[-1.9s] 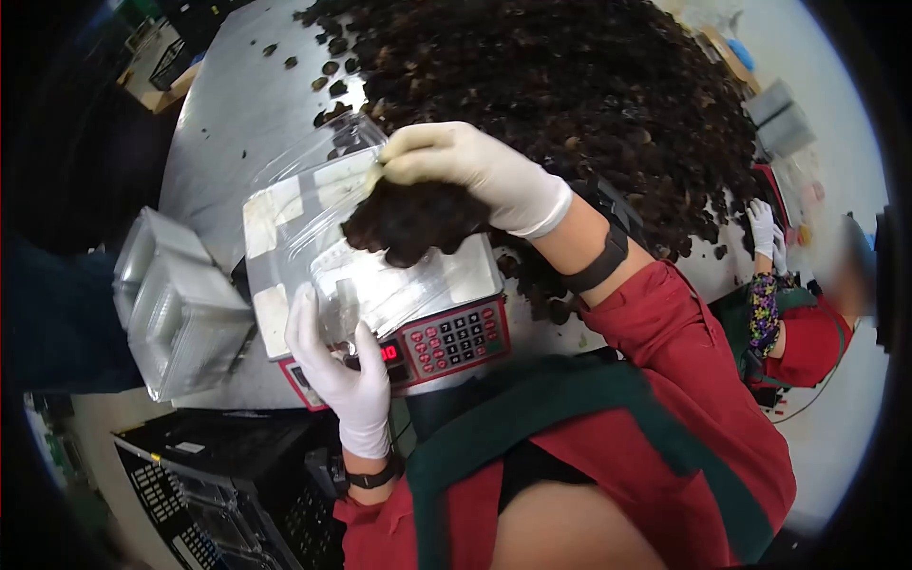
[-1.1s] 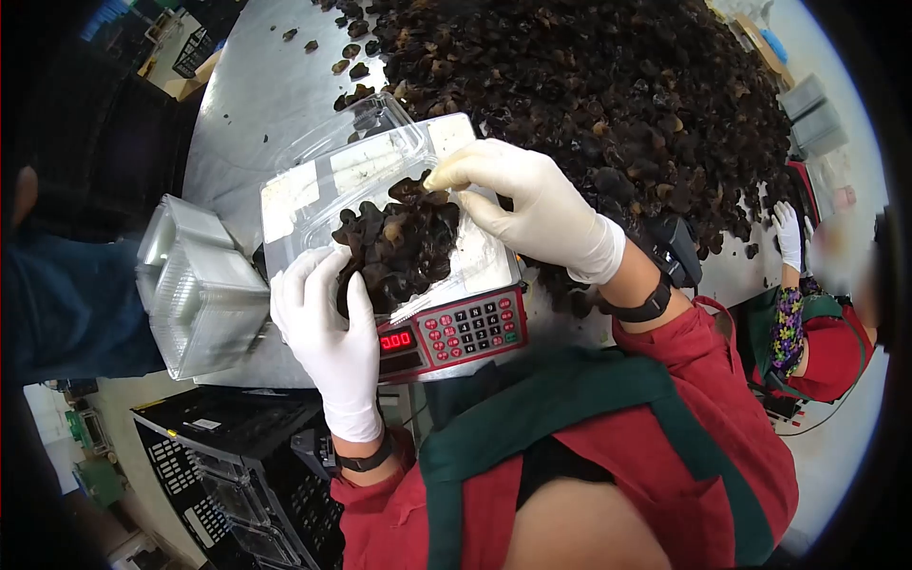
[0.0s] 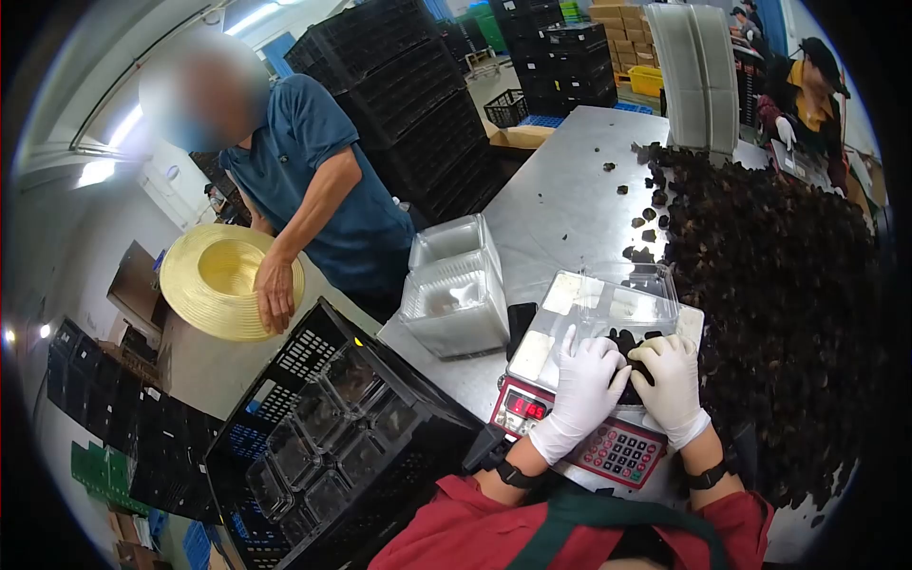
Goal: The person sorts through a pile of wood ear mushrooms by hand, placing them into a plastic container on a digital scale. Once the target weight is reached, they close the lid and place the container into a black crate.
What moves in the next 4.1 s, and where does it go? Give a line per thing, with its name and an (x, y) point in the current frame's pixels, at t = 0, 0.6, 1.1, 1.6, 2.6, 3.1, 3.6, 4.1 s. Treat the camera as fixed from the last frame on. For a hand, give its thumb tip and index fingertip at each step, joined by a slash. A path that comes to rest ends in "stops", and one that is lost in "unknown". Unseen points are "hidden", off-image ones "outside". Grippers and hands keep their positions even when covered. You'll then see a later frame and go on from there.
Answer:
left hand: (625, 369)/(618, 366) (629, 373)/(621, 370) (630, 378)/(624, 375) (626, 377)/(623, 372) (613, 356)/(610, 341) (619, 372)/(627, 340) (645, 408)/(650, 369) (682, 492)/(703, 482)
right hand: (636, 372)/(636, 358) (641, 374)/(642, 366) (643, 377)/(646, 367) (640, 373)/(645, 366) (638, 380)/(639, 355) (773, 455)/(794, 431) (725, 513)/(762, 485) (747, 493)/(756, 481)

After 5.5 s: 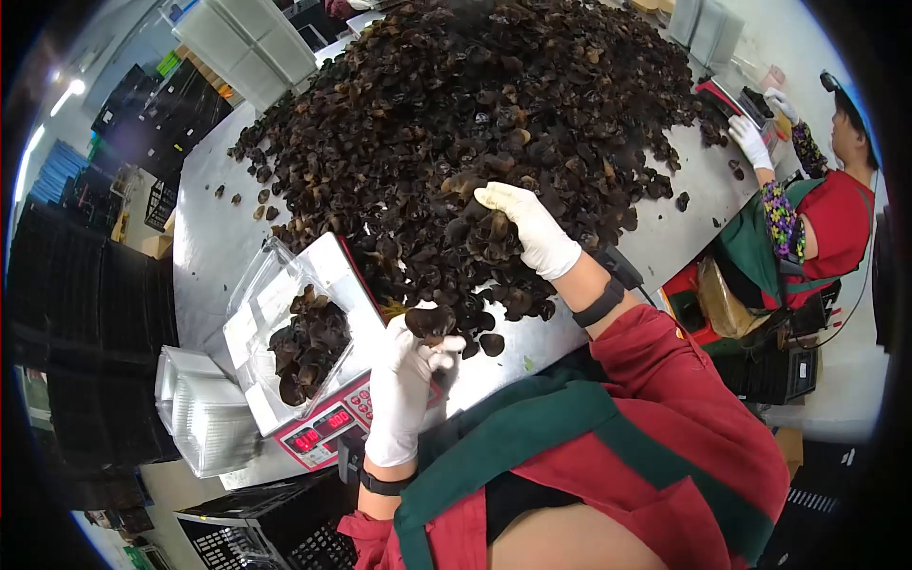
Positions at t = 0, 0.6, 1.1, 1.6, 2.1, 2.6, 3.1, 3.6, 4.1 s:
small bunch of wood ear mushrooms: (482, 221) (298, 263) (276, 351) (281, 337) hidden hidden hidden hidden hidden
single wood ear mushroom: (430, 322) (341, 401) (265, 383) (265, 396) (222, 438) (269, 401) (261, 353) (250, 368) (324, 387)
left hand: (406, 327)/(428, 313) (327, 393)/(328, 382) (276, 374)/(263, 363) (277, 405)/(251, 366) (226, 433)/(196, 413) (275, 403)/(251, 374) (262, 355)/(247, 324) (254, 367)/(236, 339) (326, 386)/(312, 357)
right hand: (477, 191)/(470, 197) (309, 276)/(306, 269) (286, 366)/(267, 354) (262, 259)/(258, 272) (335, 297)/(305, 281) (324, 321)/(312, 315) (312, 323)/(310, 319) (297, 280)/(297, 276) (550, 281)/(547, 280)

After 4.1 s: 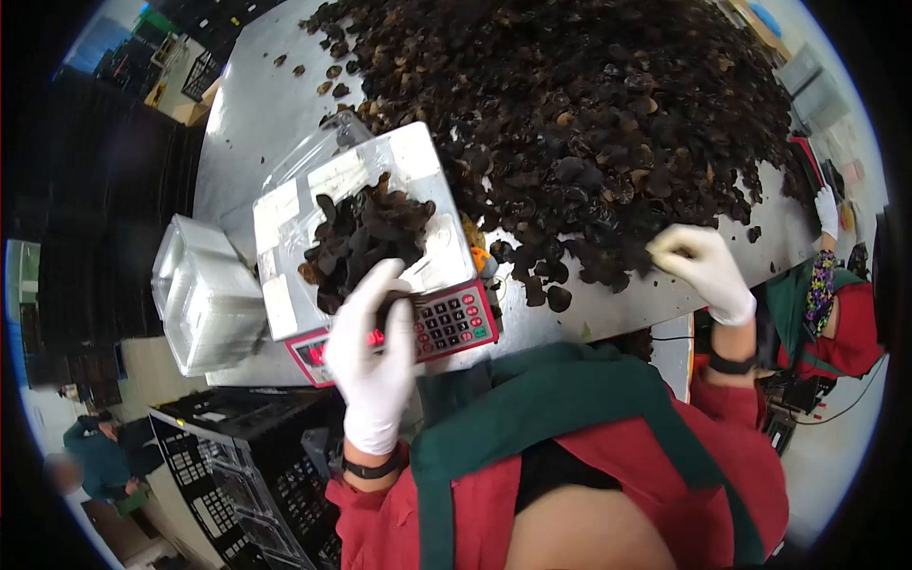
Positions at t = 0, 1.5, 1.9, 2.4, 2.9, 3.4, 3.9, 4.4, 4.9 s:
clear plastic clamshell container: (356, 221) (356, 221) (345, 226) (358, 236) (348, 228) (348, 228) (348, 228) (327, 223) (364, 253)
single wood ear mushroom: hidden hidden hidden hidden (304, 281) (279, 287) (572, 303) (668, 319) (516, 260)
left hand: (394, 304)/(392, 265) (247, 190)/(246, 183) (275, 213)/(251, 199) (298, 322)/(280, 284) (297, 298)/(283, 274) (287, 292)/(278, 291) (534, 321)/(541, 294) (258, 208)/(252, 207) (293, 328)/(294, 289)
right hand: (658, 260)/(654, 258) (485, 236)/(458, 234) (396, 205)/(388, 203) (439, 204)/(437, 184) (422, 205)/(419, 186) (445, 225)/(436, 195) (582, 308)/(572, 290) (659, 295)/(646, 298) (484, 232)/(492, 262)

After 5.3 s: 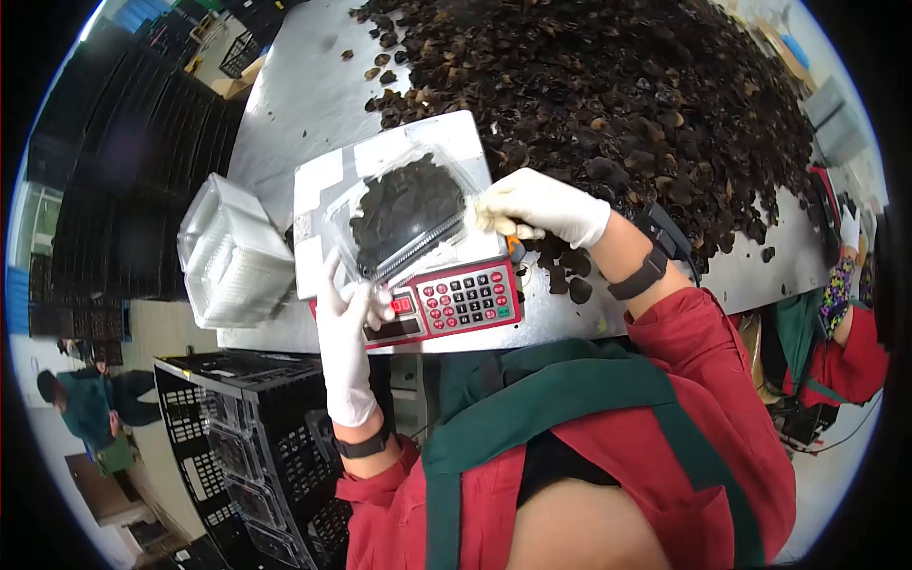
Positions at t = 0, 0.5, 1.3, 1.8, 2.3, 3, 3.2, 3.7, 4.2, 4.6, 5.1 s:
clear plastic clamshell container: (403, 214) (452, 261) (258, 424) (245, 421) hidden hidden hidden hidden hidden hidden hidden
clear plastic clamshell container: hidden hidden hidden hidden hidden (213, 263) (208, 249) (198, 232) (288, 158) (419, 180) (404, 178)
handful of wood ear mushrooms: (405, 214) (439, 267) (265, 420) hidden hidden hidden hidden hidden hidden hidden hidden
single wood ear mushroom: (516, 224) (567, 293) (510, 311) (554, 304) hidden hidden hidden hidden hidden hidden hidden
handful of wood ear mushrooms: hidden hidden hidden hidden hidden hidden hidden hidden hidden (605, 162) (610, 131)
left hand: (369, 288)/(343, 253) (397, 354)/(356, 313) (226, 449)/(220, 435) (195, 307)/(191, 286) (207, 296)/(197, 290) (182, 262)/(180, 254) (200, 262)/(199, 245) (192, 254)/(180, 250) (294, 227)/(283, 205) (457, 253)/(445, 205) (396, 272)/(383, 245)
right hand: (480, 205)/(487, 230) (527, 264)/(535, 282) (476, 294)/(464, 305) (521, 282)/(505, 291) (626, 293)/(609, 296) (701, 224)/(696, 214) (706, 182)/(704, 170) (720, 194)/(717, 192) (586, 220)/(587, 165) (611, 165)/(611, 147) (621, 100)/(590, 91)

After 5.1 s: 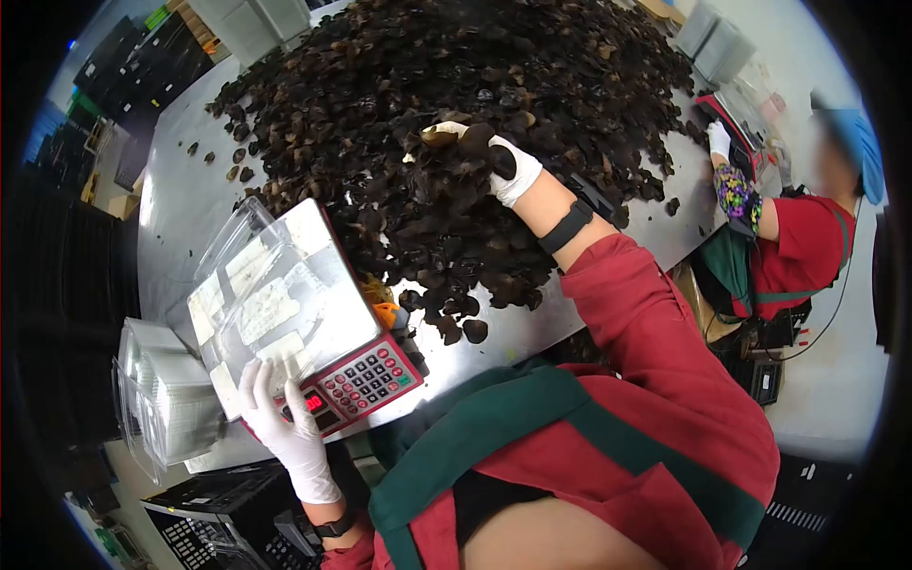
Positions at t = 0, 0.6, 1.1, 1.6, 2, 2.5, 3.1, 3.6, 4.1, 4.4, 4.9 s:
clear plastic clamshell container: (268, 292) (267, 323) (242, 321) (242, 321) (242, 321) (262, 305) (283, 296) stops
handful of wood ear mushrooms: (453, 164) (274, 260) (265, 283) (267, 289) (266, 290) (270, 323) (294, 303) (294, 303) (294, 303) (294, 303) (306, 307)
small bunch of wood ear mushrooms: hidden hidden hidden hidden hidden hidden hidden (457, 316) (450, 274) (422, 234) (404, 233)
left hand: (288, 383)/(268, 364) (288, 387)/(265, 372) (282, 320)/(266, 319) (283, 325)/(267, 326) (282, 330)/(265, 333) (283, 370)/(251, 361) (277, 334)/(244, 297) (290, 341)/(284, 324) (267, 356)/(258, 335) (262, 333)/(253, 311) (274, 327)/(291, 306)
right hand: (446, 134)/(417, 135) (239, 262)/(230, 271) (225, 290)/(224, 294) (226, 295)/(226, 300) (226, 301)/(225, 296) (278, 345)/(241, 319) (383, 238)/(355, 216) (466, 340)/(438, 297) (443, 273)/(438, 260) (417, 229)/(411, 214) (396, 230)/(393, 216)

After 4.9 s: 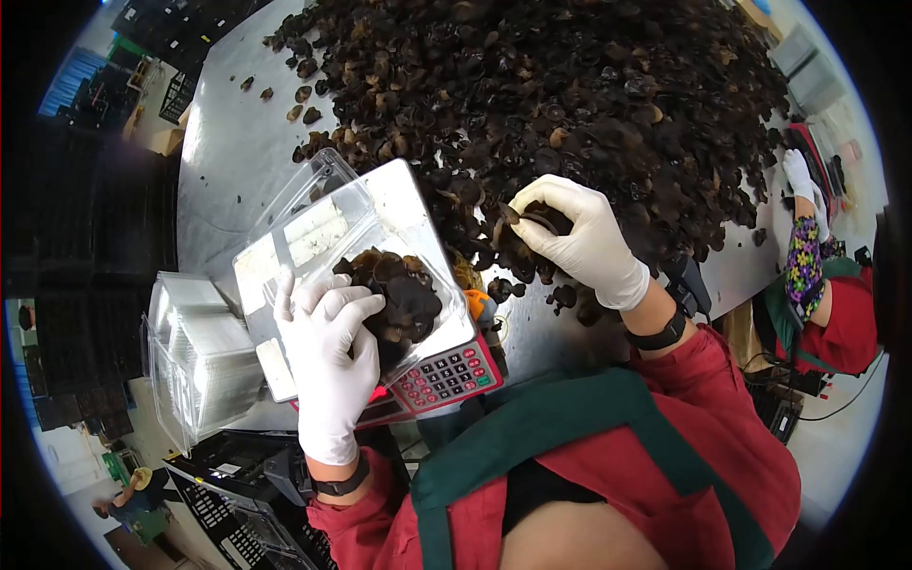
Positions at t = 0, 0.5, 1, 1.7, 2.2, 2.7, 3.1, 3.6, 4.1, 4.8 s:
handful of wood ear mushrooms: (390, 299) (409, 308) (386, 318) (363, 332) stops
small bunch of wood ear mushrooms: (527, 231) (534, 230) (489, 249) (366, 295) (363, 315) hidden hidden hidden hidden hidden
left hand: (351, 325)/(377, 305) (415, 284)/(409, 263) (367, 293)/(358, 276) (273, 314)/(255, 284) (318, 369)/(297, 346) (230, 397)/(208, 376) (236, 368)/(216, 347) (340, 330)/(337, 296) (299, 332)/(275, 300) (242, 282)/(225, 261)
right hand: (518, 226)/(517, 208) (525, 228)/(524, 212) (483, 252)/(472, 234) (355, 296)/(338, 276) (368, 330)/(328, 273) (415, 247)/(401, 235) (528, 274)/(514, 267) (525, 260)/(508, 275) (436, 253)/(395, 238) (385, 276)/(367, 241)

